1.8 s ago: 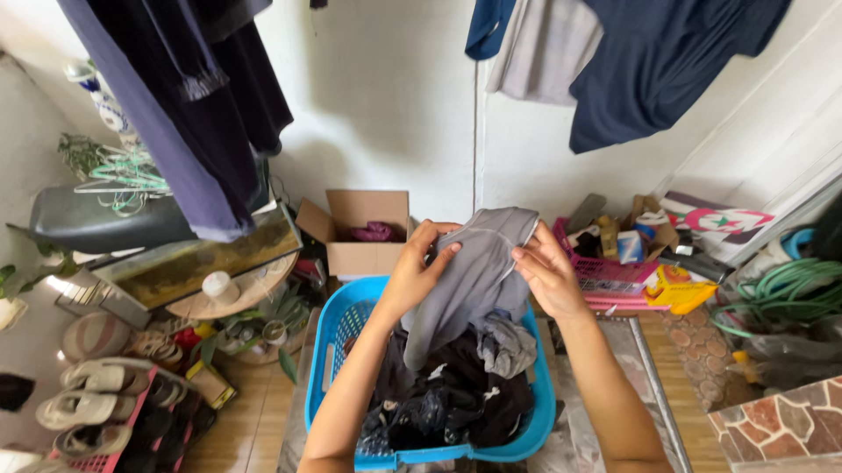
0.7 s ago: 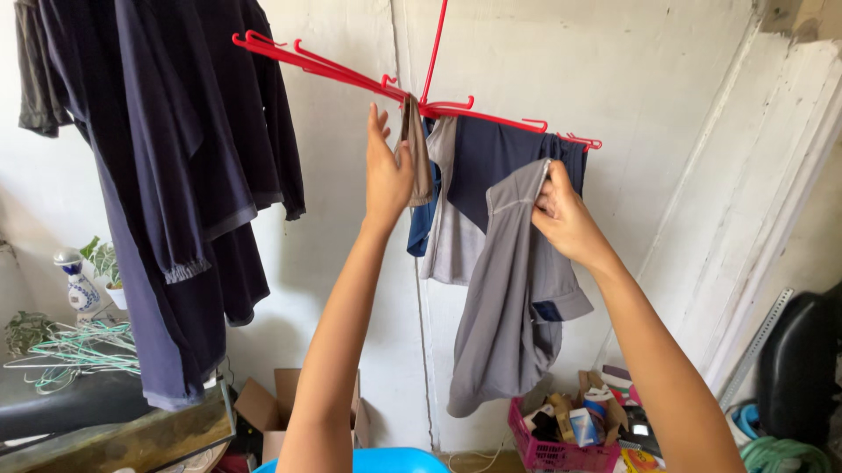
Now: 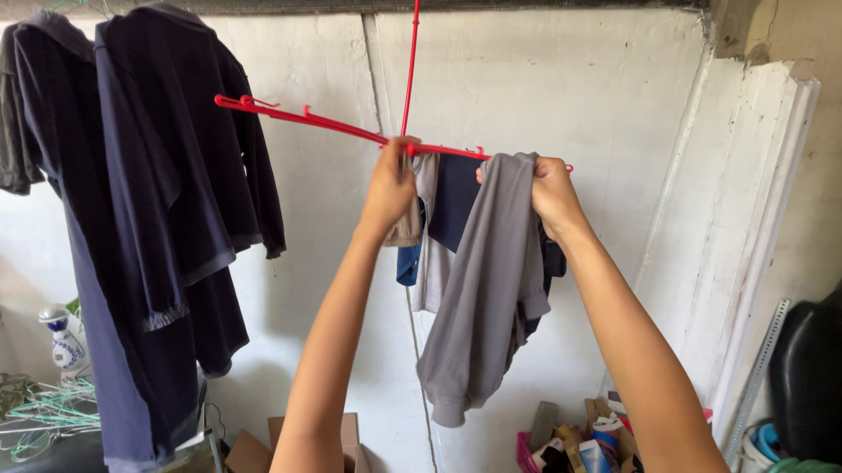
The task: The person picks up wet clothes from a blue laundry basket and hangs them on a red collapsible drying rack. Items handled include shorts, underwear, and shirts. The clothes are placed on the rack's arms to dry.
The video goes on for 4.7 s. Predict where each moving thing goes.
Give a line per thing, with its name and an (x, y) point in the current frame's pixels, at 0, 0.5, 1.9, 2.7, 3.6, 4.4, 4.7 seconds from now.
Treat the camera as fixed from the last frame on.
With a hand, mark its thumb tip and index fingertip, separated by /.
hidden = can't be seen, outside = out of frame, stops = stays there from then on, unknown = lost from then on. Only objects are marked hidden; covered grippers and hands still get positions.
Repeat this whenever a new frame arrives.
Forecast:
gray underwear: (487, 279) (518, 244) (492, 253) (517, 292) (421, 344) stops
left hand: (404, 170)/(414, 141) (468, 184)/(485, 156) (494, 168)/(477, 175) (525, 225)/(519, 227) (414, 397)/(417, 403) outside outside
right hand: (499, 169)/(490, 172) (505, 148)/(504, 145) (520, 170)/(518, 163) (501, 187)/(515, 169) (492, 336)/(502, 320) outside outside

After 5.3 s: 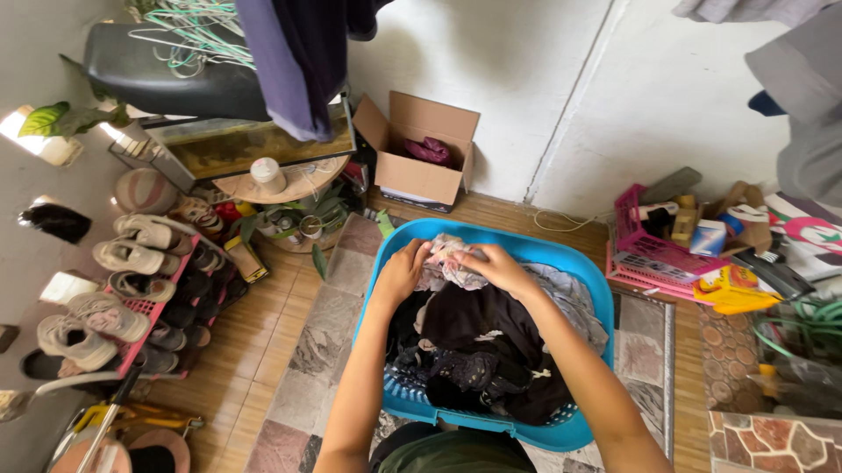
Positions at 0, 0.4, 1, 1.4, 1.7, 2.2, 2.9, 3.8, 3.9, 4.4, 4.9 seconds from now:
white and orange patterned underwear: (447, 263) (458, 279) (477, 265) (471, 277) (472, 273) (457, 272) (475, 283) (466, 290) (470, 291) (500, 277) (456, 277)
left hand: (427, 247)/(426, 246) (434, 245)/(438, 250) (429, 242)/(428, 234) (469, 285)/(467, 267) (428, 249)/(439, 252) (447, 257)/(452, 240) (459, 279)/(464, 269) (452, 275)/(445, 266) (457, 287)/(450, 265) (461, 280)/(471, 279) (421, 256)/(443, 244)
right hand: (458, 260)/(453, 261) (479, 277)/(477, 262) (533, 261)/(536, 223) (494, 288)/(490, 257) (538, 252)/(532, 242) (461, 293)/(469, 276) (486, 278)/(481, 264) (499, 279)/(493, 273) (505, 278)/(496, 278) (534, 281)/(539, 244) (489, 291)/(487, 268)

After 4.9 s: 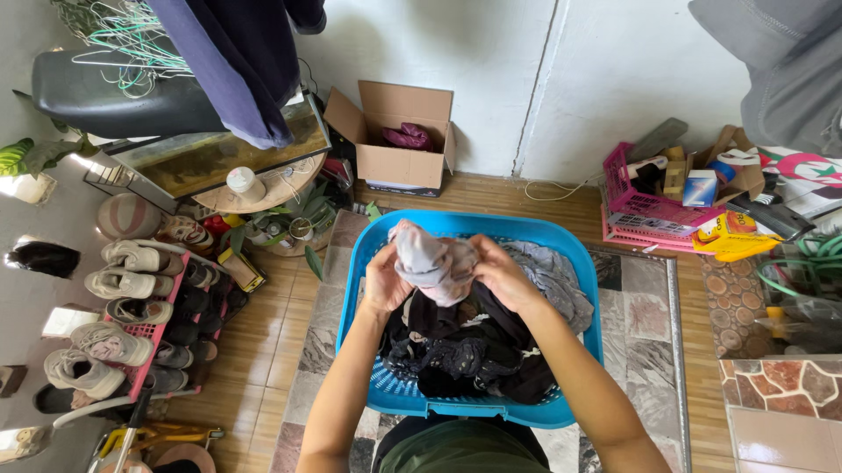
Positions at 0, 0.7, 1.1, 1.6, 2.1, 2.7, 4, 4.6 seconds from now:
white and orange patterned underwear: (434, 260) (473, 250) (454, 248) (496, 300) (466, 276) (473, 277) outside outside
left hand: (395, 243)/(417, 229) (429, 252)/(439, 239) (403, 246)/(429, 237) (446, 320)/(449, 301) (408, 241)/(410, 240) (423, 244)/(432, 240) outside/(742, 20) unknown
right hand: (469, 269)/(464, 247) (506, 225)/(477, 219) (511, 229)/(491, 221) (540, 251)/(540, 265) (488, 259)/(488, 256) (540, 236)/(516, 222) outside unknown

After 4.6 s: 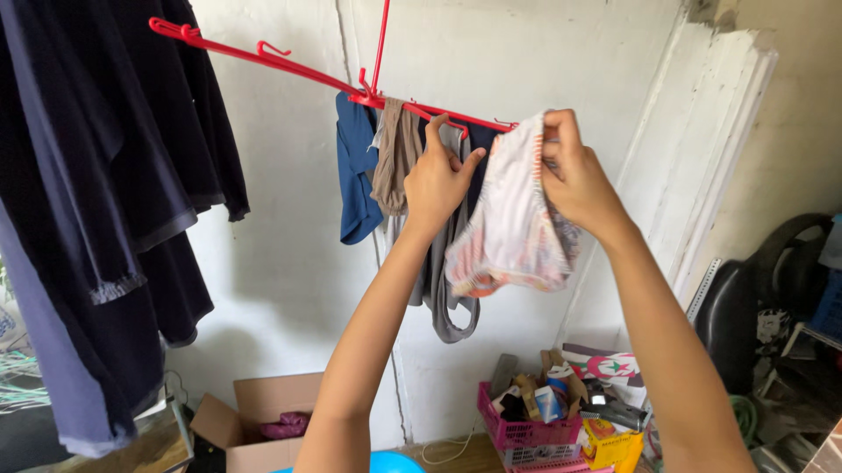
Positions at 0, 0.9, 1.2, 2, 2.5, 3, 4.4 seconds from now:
white and orange patterned underwear: (513, 221) (476, 198) (481, 202) (462, 191) (444, 196) (481, 223) (511, 267)
left hand: (482, 153)/(445, 121) (458, 132)/(445, 114) (466, 138)/(457, 126) (424, 157)/(411, 108) (432, 160)/(427, 161) (467, 240)/(465, 239) outside
right hand: (529, 159)/(541, 128) (474, 123)/(481, 108) (481, 133)/(491, 116) (463, 136)/(461, 115) (445, 152)/(446, 127) (492, 185)/(493, 167) outside

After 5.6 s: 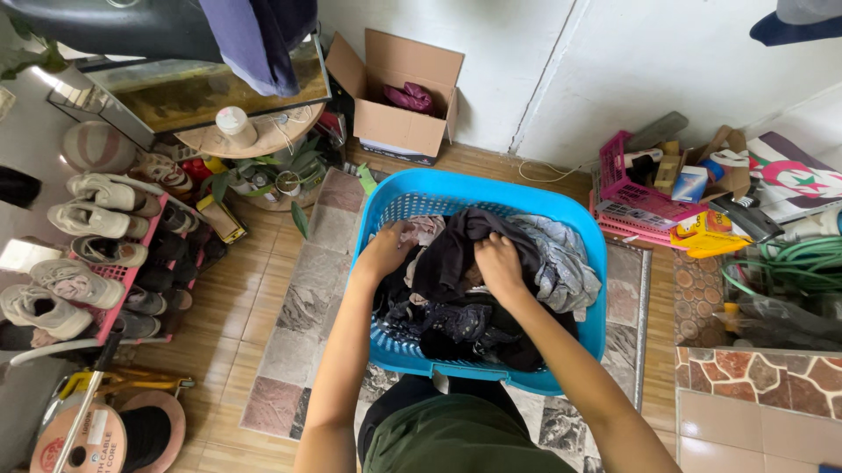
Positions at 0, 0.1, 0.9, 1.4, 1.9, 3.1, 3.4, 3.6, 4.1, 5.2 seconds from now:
olive green drawstring shorts: hidden hidden (476, 250) (476, 255) (464, 250) (456, 240) (450, 218) (463, 232) (475, 235) (503, 217)
dark charcoal garment: (460, 246) (458, 247) (445, 215) (566, 308) stops
left hand: (414, 240)/(411, 227) (414, 240)/(412, 227) (417, 223)/(410, 198) (471, 258)/(464, 229) (445, 206)/(464, 199) (422, 208)/(448, 205) (429, 208)/(447, 206) (460, 231)/(451, 208) (424, 205)/(459, 207) (465, 234)/(450, 202)
right hand: (485, 254)/(483, 247) (487, 257)/(485, 249) (524, 213)/(518, 199) (516, 208)/(497, 199) (490, 231)/(501, 205) (498, 220)/(491, 217) (498, 226)/(491, 214) (496, 236)/(499, 230) (519, 205)/(524, 202) (549, 209)/(553, 200)

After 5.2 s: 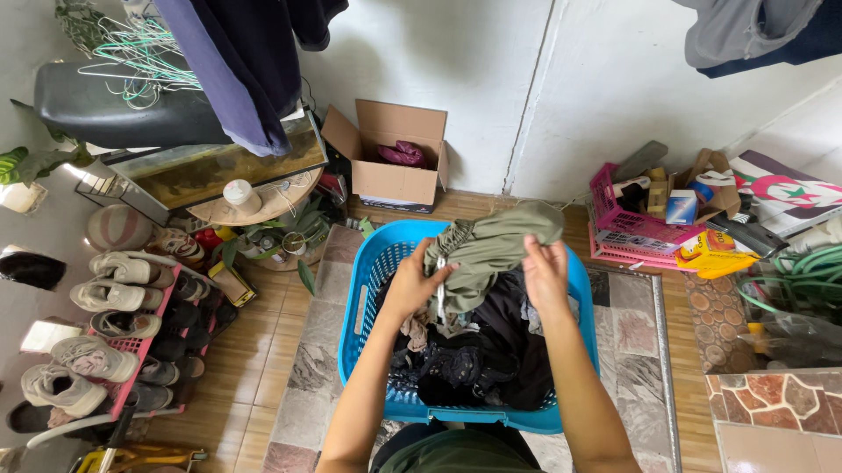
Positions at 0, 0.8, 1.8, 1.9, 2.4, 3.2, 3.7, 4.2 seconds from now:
olive green drawstring shorts: (489, 250) (490, 278) (454, 265) (455, 265) (458, 257) (491, 240) (520, 152) (493, 71)
left hand: (454, 269)/(438, 240) (442, 283)/(455, 260) (425, 253)/(440, 244) (423, 252)/(440, 243) (425, 248)/(437, 241) (421, 241)/(423, 232) (438, 162)/(411, 113) outside
right hand: (533, 239)/(536, 230) (566, 224)/(566, 215) (467, 300)/(453, 283) (467, 303)/(454, 285) (467, 291)/(473, 255) (558, 219)/(572, 205) (690, 107)/(720, 81) outside

